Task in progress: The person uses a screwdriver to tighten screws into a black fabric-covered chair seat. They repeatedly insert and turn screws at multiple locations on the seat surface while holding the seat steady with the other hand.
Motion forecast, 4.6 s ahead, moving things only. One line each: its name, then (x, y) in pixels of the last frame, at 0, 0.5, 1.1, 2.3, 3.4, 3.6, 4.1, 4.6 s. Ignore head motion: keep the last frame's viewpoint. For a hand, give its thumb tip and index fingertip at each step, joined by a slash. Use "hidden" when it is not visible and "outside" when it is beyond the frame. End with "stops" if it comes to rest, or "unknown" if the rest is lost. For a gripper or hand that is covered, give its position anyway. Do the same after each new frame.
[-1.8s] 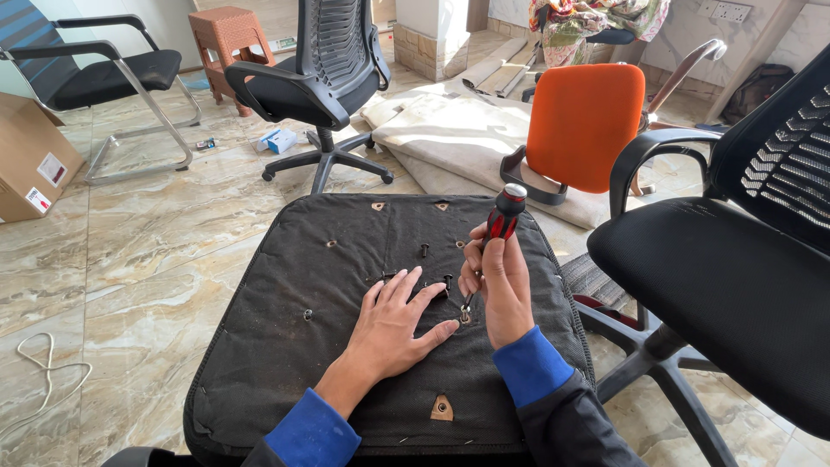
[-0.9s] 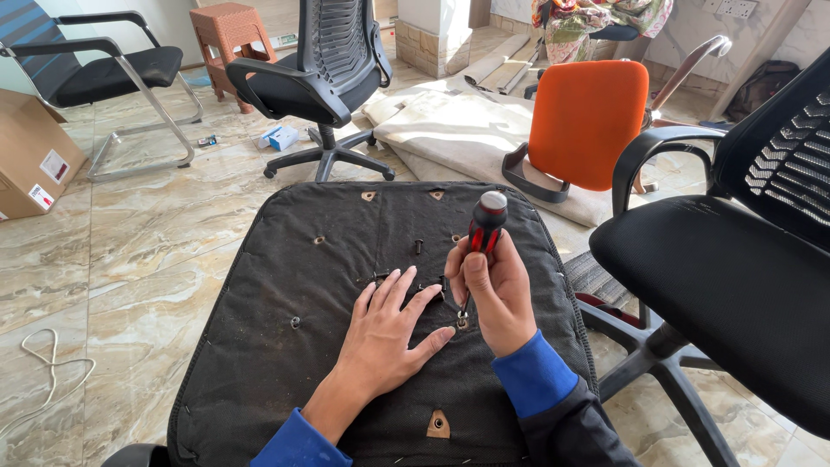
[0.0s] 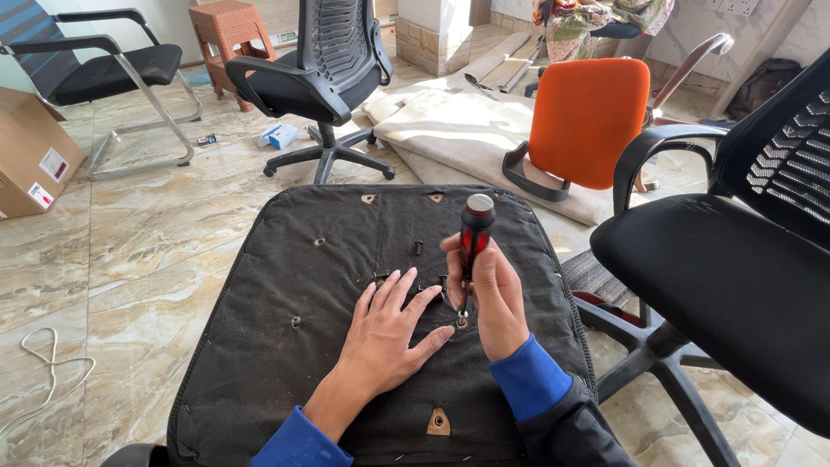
red and black screwdriver: (472, 246) (483, 243) (484, 239) (480, 244) (500, 246) (496, 243) stops
right hand: (491, 252)/(449, 247) (498, 251)/(455, 246) (497, 247)/(461, 244) (482, 250)/(458, 245) (467, 266)/(474, 238) (501, 260)/(472, 242) (512, 245)/(467, 228) (512, 243)/(471, 229)

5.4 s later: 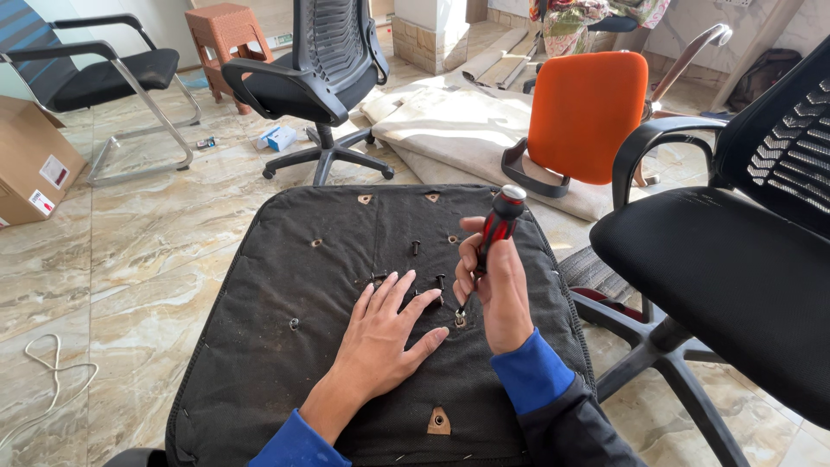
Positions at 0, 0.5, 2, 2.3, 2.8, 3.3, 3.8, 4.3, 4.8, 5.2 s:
red and black screwdriver: (493, 239) (491, 236) (482, 237) (485, 237) (476, 243) (481, 238) (484, 244) (483, 240) stops
right hand: (501, 239)/(466, 226) (509, 240)/(465, 229) (496, 244)/(460, 238) (502, 243)/(461, 232) (497, 248)/(449, 238) (498, 246)/(456, 232) (507, 247)/(457, 238) (497, 249)/(456, 239) (481, 246)/(458, 238) (491, 245)/(460, 238)

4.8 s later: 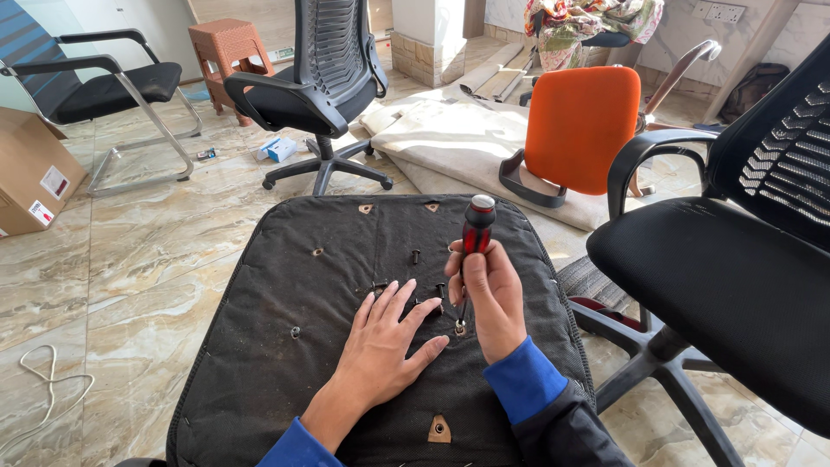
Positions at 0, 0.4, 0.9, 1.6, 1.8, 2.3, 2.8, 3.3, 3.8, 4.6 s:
right hand: (478, 255)/(456, 247) (488, 254)/(457, 247) (470, 255)/(456, 247) (507, 251)/(456, 249) (483, 253)/(463, 247) (474, 252)/(459, 247) (492, 252)/(458, 244) (497, 252)/(458, 241) (498, 249)/(456, 245) (506, 246)/(465, 234)

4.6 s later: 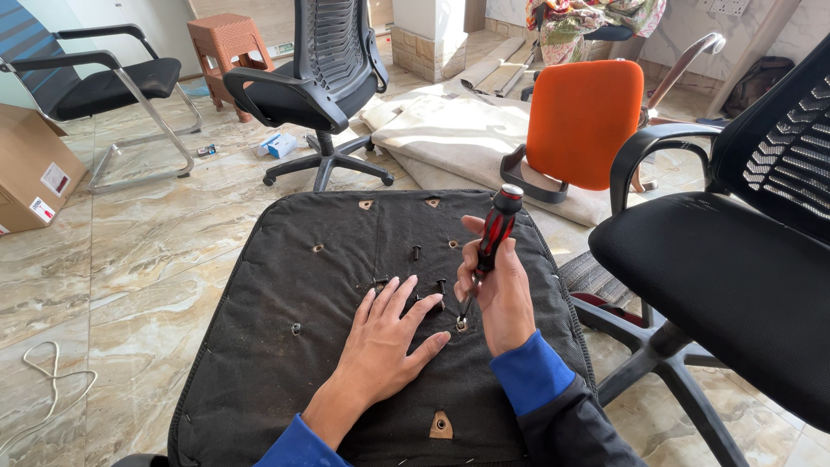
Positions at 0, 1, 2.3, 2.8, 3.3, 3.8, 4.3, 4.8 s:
left hand: (447, 337)/(435, 298) (447, 337)/(436, 297) (447, 337)/(436, 297) (447, 338)/(436, 297) (446, 337)/(435, 297) (447, 337)/(435, 298) (446, 338)/(432, 295) (448, 337)/(403, 278)
right hand: (510, 242)/(468, 230) (496, 246)/(463, 237) (505, 246)/(463, 235) (501, 248)/(461, 240) (491, 250)/(457, 243) (481, 251)/(465, 244) stops

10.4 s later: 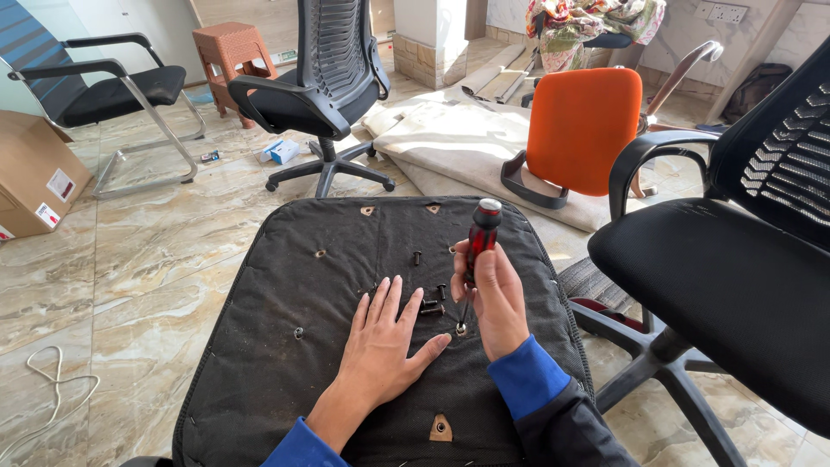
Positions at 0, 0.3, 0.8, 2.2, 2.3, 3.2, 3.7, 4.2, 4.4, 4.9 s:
left hand: (447, 340)/(414, 289) (447, 340)/(413, 290) (444, 339)/(412, 288) (445, 340)/(412, 291) (445, 340)/(413, 290) (446, 336)/(416, 288) (444, 334)/(417, 287) (440, 330)/(414, 285) (440, 330)/(413, 283) (447, 348)/(451, 313)
right hand: (490, 253)/(458, 248) (501, 251)/(453, 245) (494, 250)/(455, 245) (478, 256)/(453, 254) (470, 256)/(452, 254) (488, 251)/(458, 247) (485, 258)/(456, 250) (475, 264)/(452, 256) (466, 267)/(448, 255) (485, 258)/(456, 247)

